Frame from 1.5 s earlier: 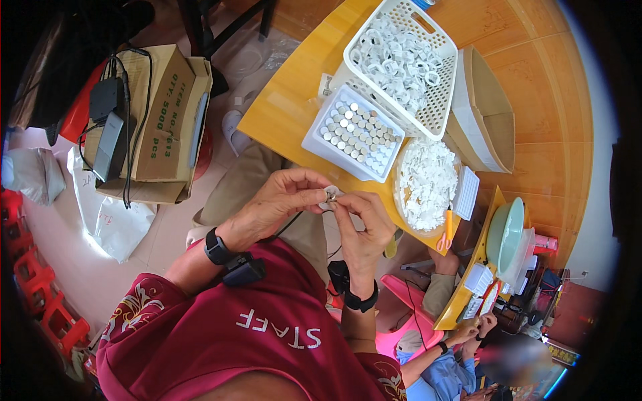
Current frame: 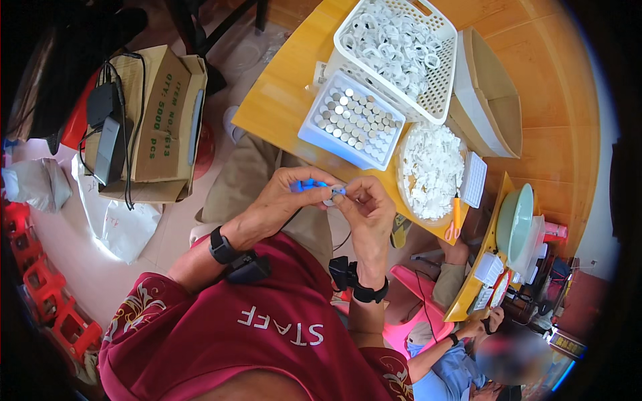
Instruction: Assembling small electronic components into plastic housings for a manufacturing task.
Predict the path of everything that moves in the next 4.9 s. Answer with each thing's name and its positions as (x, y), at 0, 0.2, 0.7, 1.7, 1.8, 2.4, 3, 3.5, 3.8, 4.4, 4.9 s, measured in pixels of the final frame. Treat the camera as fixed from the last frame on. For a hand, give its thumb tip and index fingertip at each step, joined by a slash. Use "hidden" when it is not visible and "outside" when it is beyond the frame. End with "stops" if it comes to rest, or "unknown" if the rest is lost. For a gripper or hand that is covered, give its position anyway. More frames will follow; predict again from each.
round white plastic housing: (334, 194) (335, 192) (332, 190) (371, 189) (370, 188) (355, 198) (351, 202) (346, 198) (345, 199) (345, 196) (338, 196)
small white plastic cover: hidden hidden hidden hidden hidden hidden (395, 199) (343, 204) (341, 204) (345, 196) hidden
left hand: (330, 195)/(337, 186) (329, 192)/(338, 180) (324, 191)/(332, 185) (364, 181)/(373, 177) (364, 181)/(373, 176) (347, 190)/(359, 185) (346, 193)/(357, 191) (340, 193)/(353, 187) (339, 194)/(352, 187) (341, 197)/(346, 191) (332, 199)/(338, 190)
right hand: (336, 198)/(345, 190) (335, 196)/(346, 183) (332, 200)/(341, 195) (427, 188)/(431, 183) (439, 185)/(442, 181) (432, 185)/(434, 179) (398, 204)/(402, 197) (351, 207)/(355, 199) (349, 207)/(352, 200) (345, 201)/(351, 194) (338, 201)/(344, 195)

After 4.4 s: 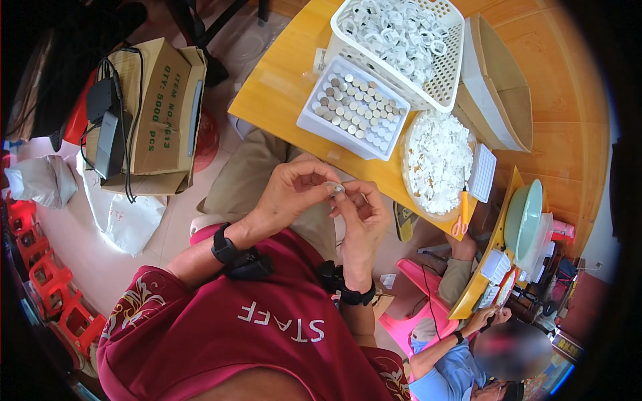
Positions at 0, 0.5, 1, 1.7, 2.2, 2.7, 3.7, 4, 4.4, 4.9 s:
round white plastic housing: (337, 188) (331, 189) (332, 192) (331, 192) (331, 191) (329, 195) (325, 197) (330, 192) hidden hidden
small white plastic cover: (338, 188) hidden hidden hidden hidden hidden (325, 197) (330, 192) hidden hidden
left hand: (332, 190)/(338, 184) (324, 192)/(330, 183) (326, 192)/(332, 186) (324, 192)/(331, 185) (325, 192)/(334, 185) (323, 190)/(329, 185) (321, 194)/(326, 189) (326, 187)/(333, 183) (327, 213)/(343, 196) (290, 219)/(310, 203)
right hand: (338, 194)/(344, 186) (331, 194)/(338, 188) (334, 196)/(340, 192) (330, 197)/(337, 192) (330, 197)/(338, 190) (329, 196)/(335, 191) (328, 198)/(333, 193) (333, 193)/(338, 188) (491, 168)/(495, 166) (446, 52)/(442, 38)

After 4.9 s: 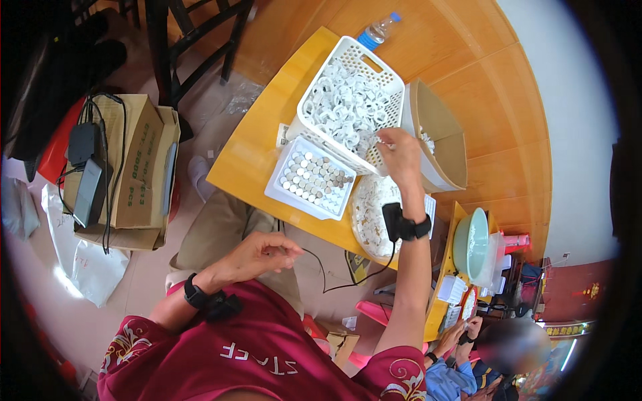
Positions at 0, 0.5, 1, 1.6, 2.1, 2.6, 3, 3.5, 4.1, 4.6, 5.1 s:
round white plastic housing: hidden hidden (288, 226) (289, 232) (285, 235) (280, 236) (285, 240) stops
silver button battery: hidden hidden hidden hidden (320, 190) (302, 222) (289, 241) hidden hidden hidden hidden
silver button battery: hidden hidden hidden hidden hidden hidden hidden hidden hidden (340, 186) (321, 222)
left hand: (292, 264)/(302, 254) (271, 259)/(281, 250) (272, 226)/(289, 220) (279, 227)/(297, 223) (273, 227)/(289, 225) (269, 228)/(283, 225) (279, 237)/(290, 230) (284, 238)/(295, 233) (277, 236)/(290, 232) stops
right hand: (382, 144)/(380, 133) (369, 145)/(367, 133) (296, 238)/(296, 225) (335, 225)/(340, 220) (326, 195)/(327, 190) (309, 229)/(310, 224) (295, 245)/(297, 240) (297, 246)/(298, 242) (350, 193)/(352, 186) (342, 190)/(347, 185) (329, 226)/(331, 223)

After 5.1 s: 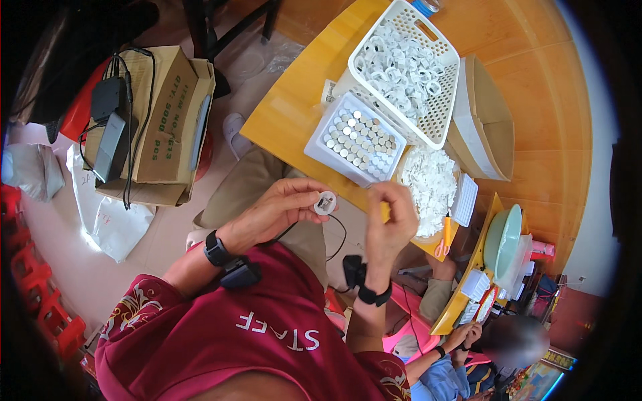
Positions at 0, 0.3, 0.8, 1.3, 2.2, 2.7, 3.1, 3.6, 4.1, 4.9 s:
round white plastic housing: (325, 203) (329, 204) (328, 209) (331, 211) (350, 207) (369, 215) (373, 217) (363, 218) (333, 217) (330, 210)
small white plastic cover: hidden hidden hidden hidden hidden hidden (433, 207) (425, 218) (346, 223) (328, 213)
silver button battery: (369, 187) (332, 208) (328, 212) hidden hidden hidden hidden hidden hidden hidden
left hand: (314, 194)/(330, 193) (320, 198)/(334, 193) (324, 204)/(334, 199) (328, 207)/(338, 202) (346, 200)/(357, 196) (363, 204)/(370, 205) (369, 207)/(374, 208) (359, 210)/(365, 210) (326, 207)/(338, 207) (329, 204)/(339, 200)
right hand: (378, 193)/(381, 190) (338, 212)/(342, 207) (333, 216)/(336, 214) (337, 216)/(338, 211) (354, 209)/(363, 205) (436, 216)/(439, 212) (433, 210)/(434, 206) (431, 219)/(432, 210) (349, 225)/(353, 218) (337, 213)/(339, 209)

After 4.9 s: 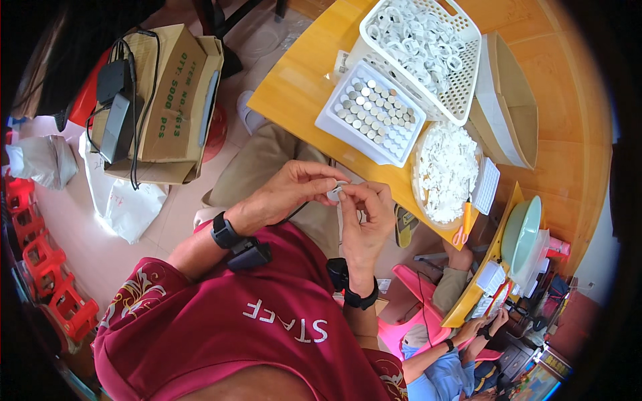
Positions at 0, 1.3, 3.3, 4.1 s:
round white plastic housing: (337, 190) hidden (282, 394) (312, 355)
left hand: (335, 184)/(348, 179) outside (273, 393)/(291, 385) (287, 362)/(320, 352)
right hand: (345, 196)/(348, 190) (361, 386)/(370, 380) outside/(293, 392) (319, 360)/(330, 347)

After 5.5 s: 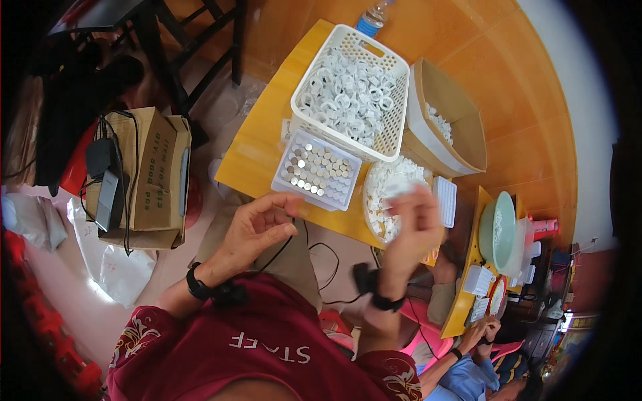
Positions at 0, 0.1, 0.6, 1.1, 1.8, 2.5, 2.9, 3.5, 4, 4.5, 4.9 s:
round white plastic housing: (403, 188) (450, 170) hidden hidden hidden hidden hidden hidden hidden hidden hidden
round white plastic housing: hidden hidden hidden hidden hidden hidden (393, 108) (334, 220) (311, 220) (271, 210) (263, 217)
left hand: (294, 231)/(301, 203) (284, 236)/(294, 213) (261, 262)/(271, 252) (277, 273)/(288, 261) (288, 262)/(297, 253) (279, 266)/(290, 257) (280, 251)/(292, 242) (319, 240)/(326, 211) (303, 233)/(308, 204) (259, 215)/(272, 198) (250, 223)/(265, 206)
right hand: (404, 196)/(411, 185) (452, 181)/(461, 169) unknown

